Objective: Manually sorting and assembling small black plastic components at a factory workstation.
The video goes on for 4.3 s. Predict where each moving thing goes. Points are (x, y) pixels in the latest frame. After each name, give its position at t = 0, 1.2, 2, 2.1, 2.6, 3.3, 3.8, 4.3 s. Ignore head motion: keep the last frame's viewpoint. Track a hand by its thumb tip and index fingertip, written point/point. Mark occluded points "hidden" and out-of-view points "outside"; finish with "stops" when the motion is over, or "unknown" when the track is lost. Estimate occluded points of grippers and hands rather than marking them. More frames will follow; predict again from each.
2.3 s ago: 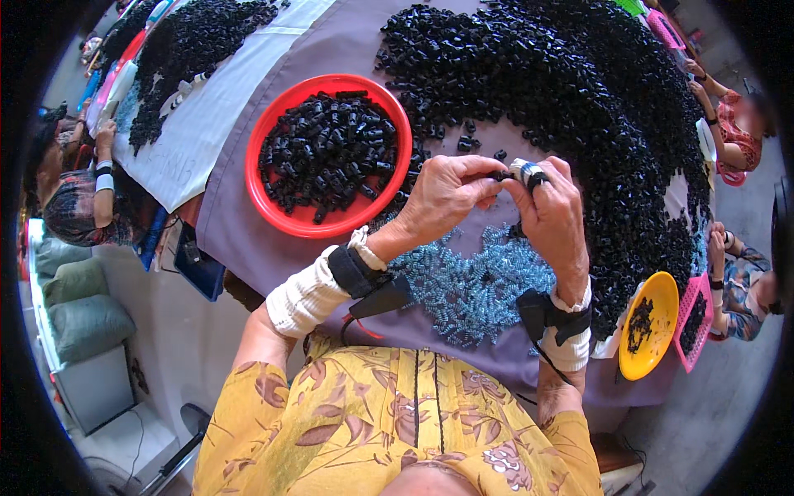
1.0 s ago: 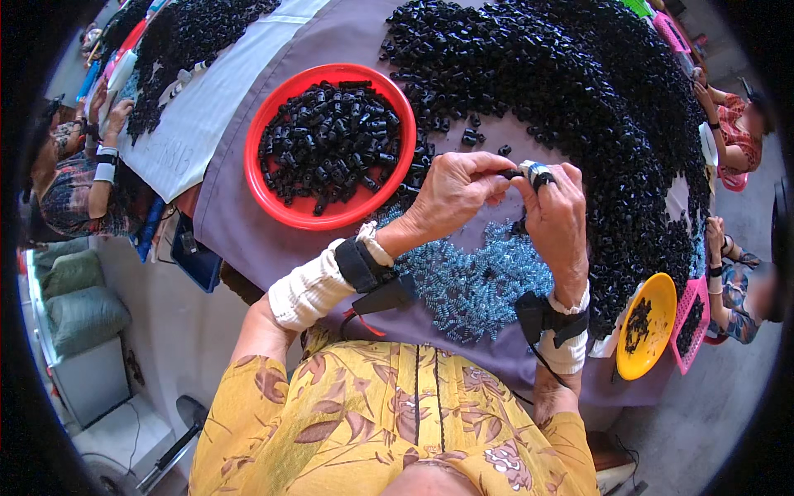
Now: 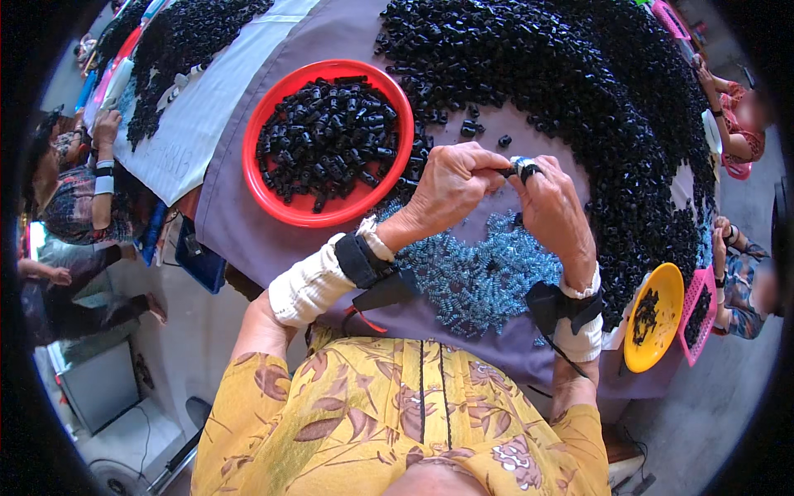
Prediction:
left hand: (492, 177)/(505, 168) (491, 154)/(501, 177) (313, 118)/(343, 129) (311, 123)/(338, 140) (433, 131)/(446, 147) (417, 138)/(429, 151) unknown
right hand: (515, 179)/(518, 176) (497, 179)/(522, 185) (511, 176)/(520, 173) (514, 174)/(521, 171) (528, 195)/(537, 188) (501, 178)/(507, 169) (507, 182)/(515, 175) (490, 169)/(501, 165)

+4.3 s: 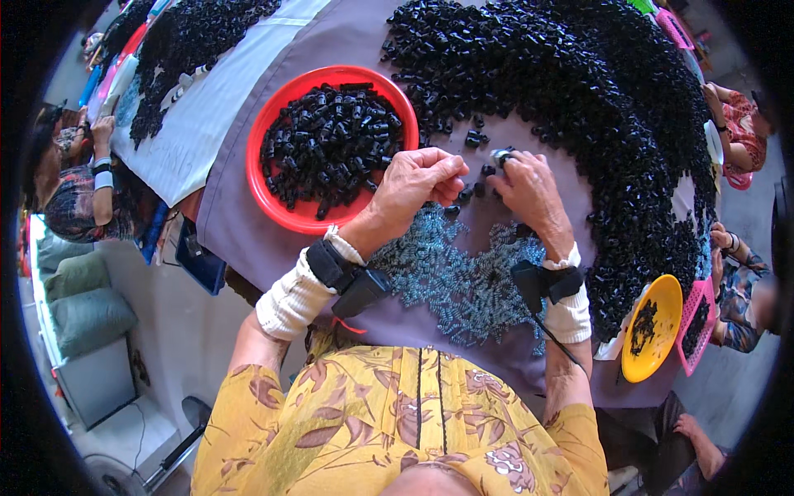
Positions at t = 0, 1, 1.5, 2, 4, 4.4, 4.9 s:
small black plastic insert: (489, 171) (487, 168) (500, 172) (479, 192) (494, 174) (486, 168) (490, 175)
left hand: (455, 159)/(463, 173) (477, 164)/(487, 167) (485, 163)/(495, 163) (465, 187)/(472, 190) (491, 182)/(496, 168) (488, 181)/(490, 156) (487, 187)/(492, 159)
right hand: (494, 180)/(504, 175) (510, 212)/(521, 201) (498, 183)/(508, 173) (486, 233)/(497, 222) (503, 178)/(504, 168) (503, 177)/(504, 165) (500, 182)/(501, 153)

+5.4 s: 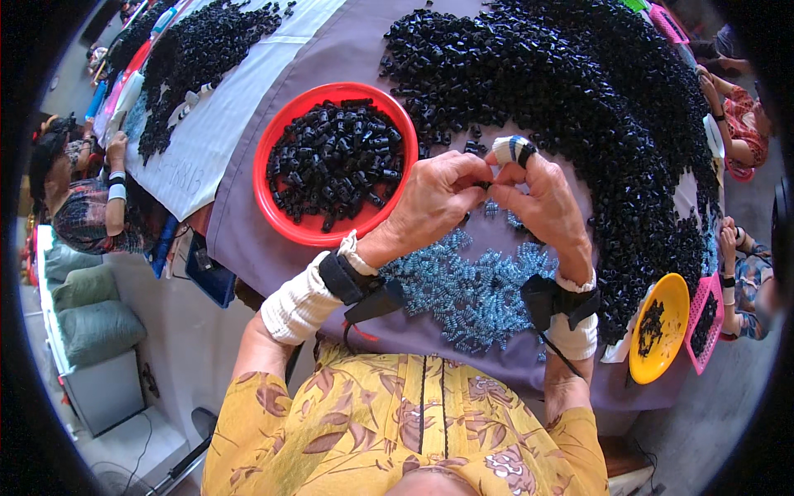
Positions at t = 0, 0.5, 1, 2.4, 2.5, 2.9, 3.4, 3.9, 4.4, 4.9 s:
small black plastic insert: (486, 185) (490, 179) hidden (474, 173) (474, 172) (476, 176) (482, 165) (484, 162) (484, 167) (490, 168)
small black plastic cap: hidden hidden hidden (522, 185) (522, 185) (514, 184) (496, 176) (497, 167) (496, 173) (503, 165)
left hand: (482, 192)/(484, 177) (485, 189)/(489, 173) (495, 186)/(498, 169) (475, 180)/(480, 170) (475, 178)/(478, 168) (477, 181)/(479, 175) (485, 174)/(487, 164) (486, 170)/(491, 158) (484, 175)/(489, 163) (489, 179)/(492, 165)
right hand: (494, 188)/(493, 162) (496, 178)/(494, 156) (504, 174)/(501, 151) (528, 187)/(533, 178) (528, 188)/(533, 179) (517, 193)/(523, 184) (497, 191)/(503, 171) (503, 176)/(507, 166) (498, 182)/(499, 164) (507, 173)/(512, 160)

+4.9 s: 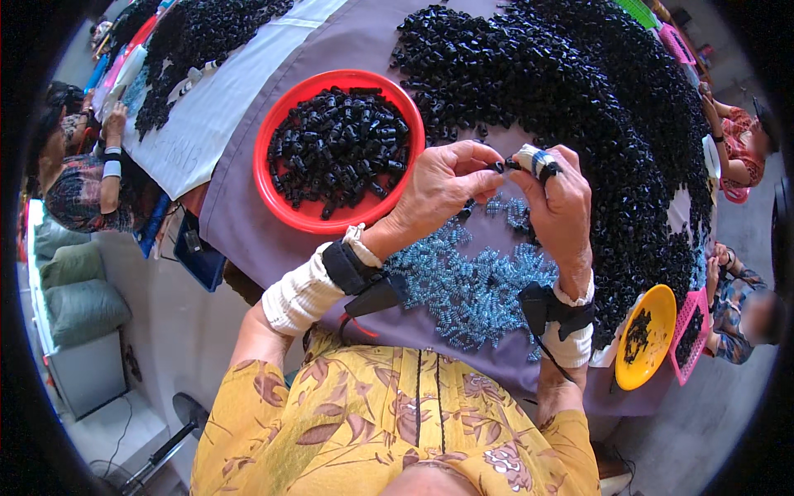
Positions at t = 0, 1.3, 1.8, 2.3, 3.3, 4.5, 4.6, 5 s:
small black plastic insert: (498, 167) (498, 174) (500, 178) (499, 180) (504, 189) hidden hidden hidden
small black plastic cap: (511, 165) (509, 173) (508, 178) (505, 179) (509, 187) hidden hidden hidden
left hand: (497, 178)/(499, 164) (495, 182)/(503, 168) (492, 185)/(503, 172) (494, 186)/(502, 178) (493, 186)/(499, 191) (349, 120)/(370, 136) (338, 124)/(359, 143) (474, 168)/(480, 169)
right hand: (515, 173)/(520, 161) (511, 181)/(522, 172) (513, 187)/(517, 181) (508, 191)/(512, 186) (495, 195)/(516, 194) (519, 170)/(527, 164) (516, 170)/(524, 165) (513, 183)/(516, 172)

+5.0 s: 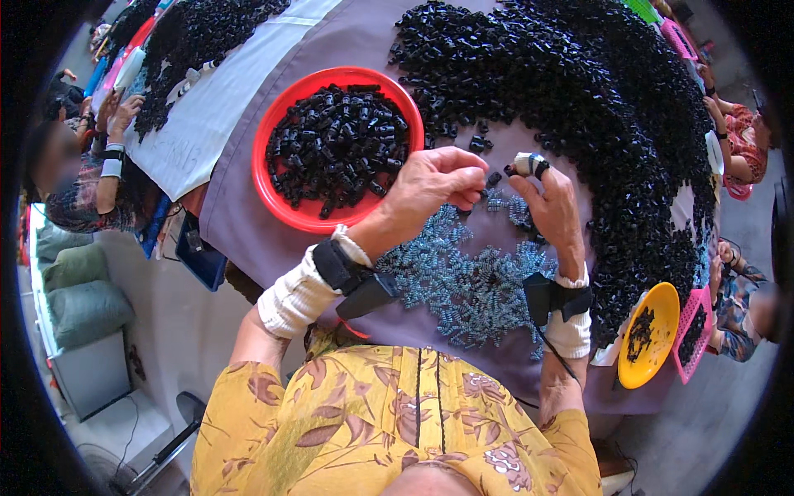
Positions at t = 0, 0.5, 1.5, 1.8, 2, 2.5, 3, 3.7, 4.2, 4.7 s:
small black plastic piece: (509, 170) (497, 177) (494, 194) (494, 202) (493, 209) (489, 210) (474, 203) (446, 190) (426, 181) (407, 177)
left hand: (473, 165)/(479, 166) (484, 166)/(490, 162) (489, 202)/(491, 193) (488, 207)/(491, 198) (487, 213)/(492, 204) (481, 217)/(490, 206) (471, 214)/(479, 203) (465, 207)/(474, 200) (435, 189)/(443, 182) (409, 188)/(417, 181)
right hand: (513, 179)/(517, 169) (508, 183)/(513, 176) (501, 200)/(506, 192) (500, 207)/(505, 196) (497, 210)/(501, 197) (496, 212)/(497, 197) (484, 202)/(484, 187) (470, 192)/(473, 180) (485, 151)/(493, 138) (436, 129)/(448, 110)

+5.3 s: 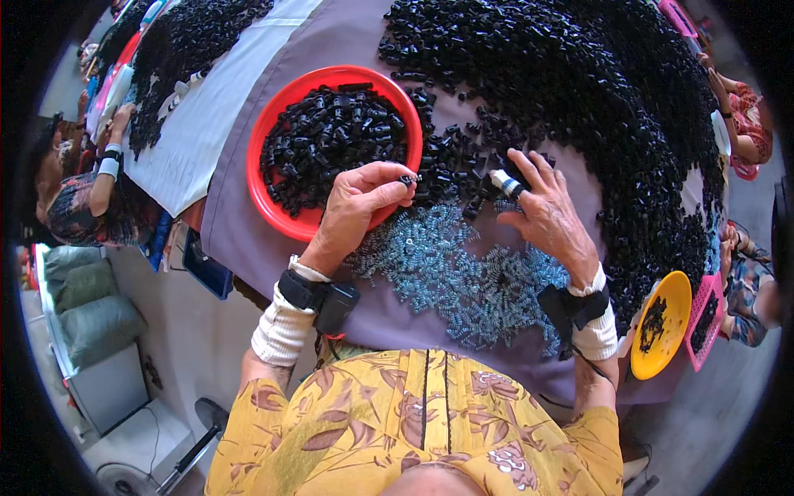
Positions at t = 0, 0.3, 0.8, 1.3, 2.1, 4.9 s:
small black plastic piece: (406, 180) (403, 180) (402, 180) (403, 181) (404, 181) (437, 169)
left hand: (400, 186)/(409, 175) (397, 184)/(406, 174) (396, 185)/(405, 174) (396, 185)/(405, 174) (396, 186)/(405, 174) (428, 176)/(439, 166)
right hand: (505, 219)/(518, 204) (505, 220)/(518, 204) (494, 209)/(497, 172) (483, 245)/(486, 206) (518, 148)/(531, 130) (548, 171)/(550, 163)

